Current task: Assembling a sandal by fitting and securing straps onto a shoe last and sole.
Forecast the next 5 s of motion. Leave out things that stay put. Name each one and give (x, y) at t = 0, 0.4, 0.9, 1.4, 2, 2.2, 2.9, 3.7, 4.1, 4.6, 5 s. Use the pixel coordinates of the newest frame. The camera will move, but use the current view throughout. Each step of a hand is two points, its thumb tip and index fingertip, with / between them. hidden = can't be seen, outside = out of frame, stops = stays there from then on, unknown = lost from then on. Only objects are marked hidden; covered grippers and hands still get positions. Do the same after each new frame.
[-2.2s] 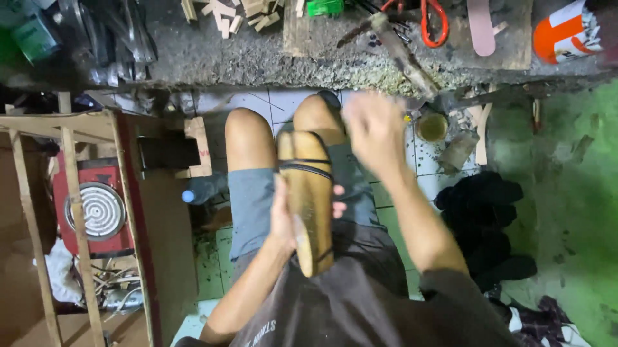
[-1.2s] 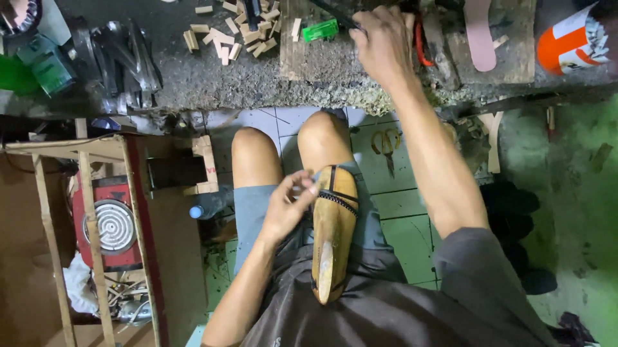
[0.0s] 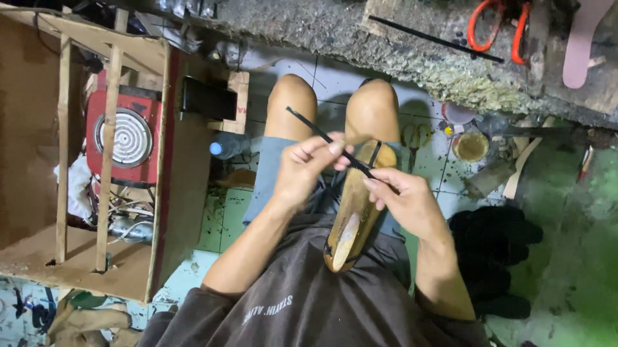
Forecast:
wooden shoe last with sandal: (357, 207) (357, 207) (357, 207) (357, 207) (364, 217) (360, 218) (357, 219) (357, 139) (344, 133) stops
thin black strap: (340, 149) (349, 161) (396, 191) (368, 204) (366, 222) (362, 223) (359, 223) (344, 133) (333, 131) stops
left hand: (342, 145)/(344, 137) (343, 149)/(340, 145) (395, 193)/(402, 182) (341, 215)/(343, 221) (334, 227)/(340, 230) (331, 228)/(337, 231) (334, 234)/(342, 234) (328, 169)/(334, 141) (323, 160)/(326, 133) (319, 161)/(325, 137) (320, 160)/(331, 139)
right hand: (368, 183)/(363, 177) (387, 198)/(376, 198) (406, 201)/(424, 181) (385, 225)/(382, 227) (385, 237)/(388, 241) (380, 239)/(383, 239) (372, 247)/(366, 241) (340, 164)/(341, 167) (331, 158)/(331, 156) (340, 164)/(338, 163) (336, 164)/(336, 162)

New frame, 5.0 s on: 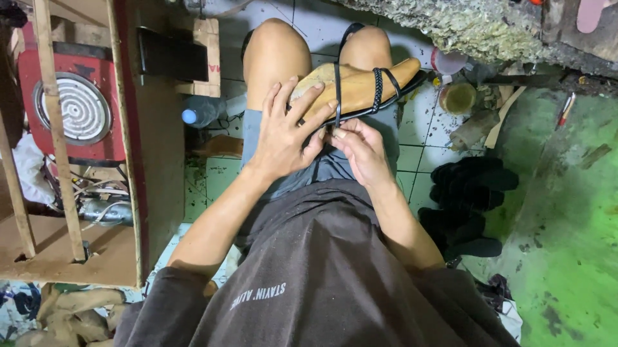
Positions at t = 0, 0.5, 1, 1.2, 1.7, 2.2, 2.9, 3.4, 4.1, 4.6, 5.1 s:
wooden shoe last with sandal: (348, 93) (348, 78) (358, 79) (346, 49) (336, 92) (344, 95) (338, 94) (334, 86) (331, 89) (328, 93) (326, 93)
thin black strap: (337, 93) (326, 77) (330, 80) (323, 79) (337, 92) (350, 103) (340, 102) (338, 84) (352, 78) (348, 81) (344, 81)
cobbler's hammer: hidden hidden hidden hidden hidden hidden hidden hidden (508, 30) (415, 170) (377, 136)
left hand: (322, 131)/(335, 105) (335, 107)/(327, 74) (336, 122)/(337, 92) (318, 141)/(293, 111) (346, 123)/(362, 88) (345, 125)/(360, 79) (345, 121)/(355, 87) (356, 102)/(350, 59) (357, 75)/(341, 68) (349, 65)/(329, 80) (345, 60)/(326, 81)
right hand: (338, 132)/(337, 129) (332, 120)/(334, 119) (335, 115)/(350, 119) (354, 110)/(384, 123) (344, 139)/(351, 140) (373, 128)/(361, 135) (355, 130)/(350, 132) (364, 114)/(364, 132) (483, 52)/(479, 70) (396, 142)/(421, 136) (371, 153)/(376, 152)

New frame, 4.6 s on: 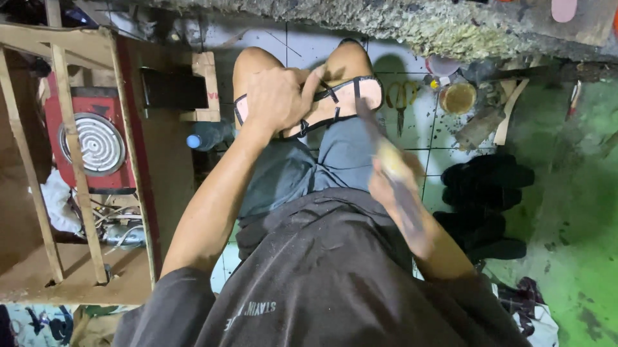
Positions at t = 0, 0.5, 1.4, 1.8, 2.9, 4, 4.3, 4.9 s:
wooden shoe last with sandal: (311, 106) (309, 107) (308, 141) (289, 129) (352, 180) (354, 178) (327, 175) (292, 192)
thin black strap: (330, 93) (327, 94) (298, 139) (298, 137) (350, 178) (350, 184) (319, 199) (290, 216)
thin black strap: hidden hidden hidden outside (353, 88) (363, 150) (336, 161) (296, 183)
cobbler's hammer: (394, 172) (361, 142) (506, 11) stops
left hand: (323, 79)/(310, 95) (320, 75)/(307, 96) (311, 176)/(295, 136) (219, 121)/(230, 84) (332, 137)/(325, 123) (342, 137)/(341, 145) (308, 142)/(311, 145) (266, 164)/(268, 147)
right hand: (375, 146)/(401, 138) (359, 159)/(364, 158) (364, 111)/(340, 131) (345, 191)/(339, 156) (355, 75)/(348, 72) (379, 175)/(379, 181) (368, 177)/(369, 176) (330, 180)/(325, 179)

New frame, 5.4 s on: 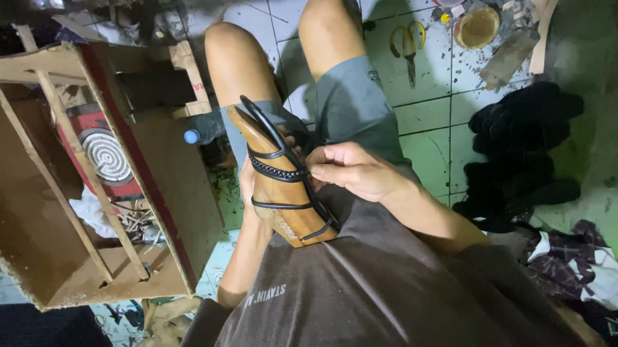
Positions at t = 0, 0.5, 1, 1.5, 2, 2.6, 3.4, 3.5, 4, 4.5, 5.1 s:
wooden shoe last with sandal: (282, 177) (276, 177) (285, 181) (274, 139) (284, 116) (327, 98) (327, 100) (323, 102) (299, 126) (276, 77) (283, 62)
thin black strap: (281, 205) (278, 210) (289, 219) (295, 192) (315, 143) (334, 98) (332, 99) (329, 100) (314, 107) (266, 69) (275, 66)
thin black strap: (278, 178) (275, 183) (283, 194) (240, 154) (285, 158) (309, 127) (311, 121) (308, 121) (293, 125) (250, 84) (267, 77)
left hand: (262, 144)/(260, 126) (257, 149)/(251, 129) (256, 149)/(245, 126) (219, 136)/(224, 133) (270, 183)/(224, 92) (303, 161)/(300, 101) (295, 146)/(300, 93) (287, 147)/(288, 88) (262, 140)/(273, 96) (249, 114)/(214, 93) (276, 107)/(260, 36)
right hand: (308, 170)/(303, 172) (306, 174)/(300, 173) (318, 191)/(311, 174) (295, 129)/(289, 129) (300, 139)/(282, 83) (320, 143)/(318, 132) (329, 141)/(331, 152) (328, 145)/(329, 157) (328, 150)/(329, 159) (270, 92)/(279, 98) (293, 93)/(303, 112)

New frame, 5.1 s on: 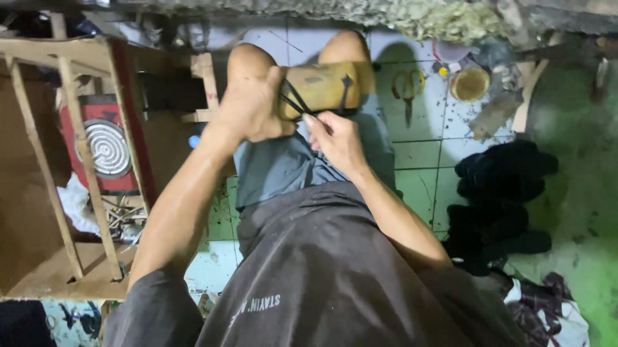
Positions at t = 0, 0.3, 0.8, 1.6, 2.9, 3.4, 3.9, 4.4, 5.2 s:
wooden shoe last with sandal: (304, 93) (302, 95) (304, 95) (302, 90) (301, 92) (299, 92) (320, 107) (321, 95) (321, 89)
thin black strap: (293, 104) (303, 108) (310, 107) (306, 103) hidden hidden hidden hidden hidden
cobbler's hammer: (511, 23) (511, 23) (511, 23) (511, 23) (343, 114) (422, 179) (407, 126) (369, 91) (326, 97)
left hand: (291, 131)/(288, 68) (297, 126)/(283, 63) (307, 119)/(317, 82) (315, 117)/(318, 79) (308, 69)/(311, 61) (299, 66)/(290, 76) (353, 122)/(362, 72) (275, 85)/(273, 84) (268, 76)/(270, 80)
right hand: (310, 120)/(315, 139) (306, 116)/(310, 134) (315, 117)/(316, 135) (319, 113)/(313, 116) (350, 132)/(355, 119) (333, 117)/(340, 117) (402, 140)/(386, 157) (354, 114)/(361, 131) (319, 124)/(331, 135)

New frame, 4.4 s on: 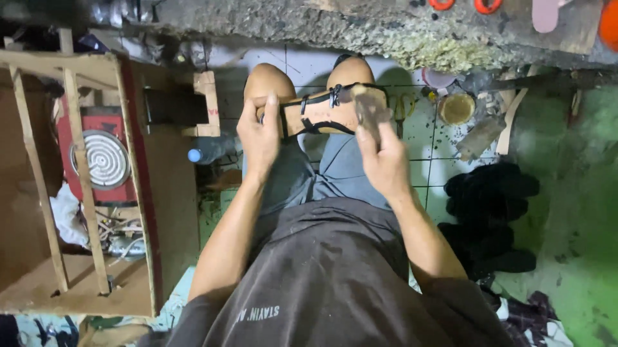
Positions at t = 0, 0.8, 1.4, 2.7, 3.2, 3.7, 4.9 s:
wooden shoe last with sandal: (323, 112) (324, 105) (328, 103) (265, 121) (246, 143) (237, 140) (298, 127)
thin black strap: hidden hidden hidden (277, 117) (243, 125) (233, 125) (304, 124)
thin black strap: hidden hidden hidden (269, 104) (240, 118) (228, 118) (324, 127)
cobbler's hammer: (370, 111) (330, 114) (391, 160) (463, 31) stops
left hand: (280, 100)/(277, 99) (274, 92)/(275, 95) (273, 88)/(274, 93) (230, 91)/(262, 79) (193, 99)/(226, 81) (181, 104)/(218, 88) (244, 39)/(255, 28)
right hand: (354, 131)/(360, 147) (321, 139)/(332, 149) (398, 201)/(391, 180) (300, 183)/(326, 148) (302, 190)/(287, 175) (312, 189)/(307, 189) (341, 134)/(343, 119)

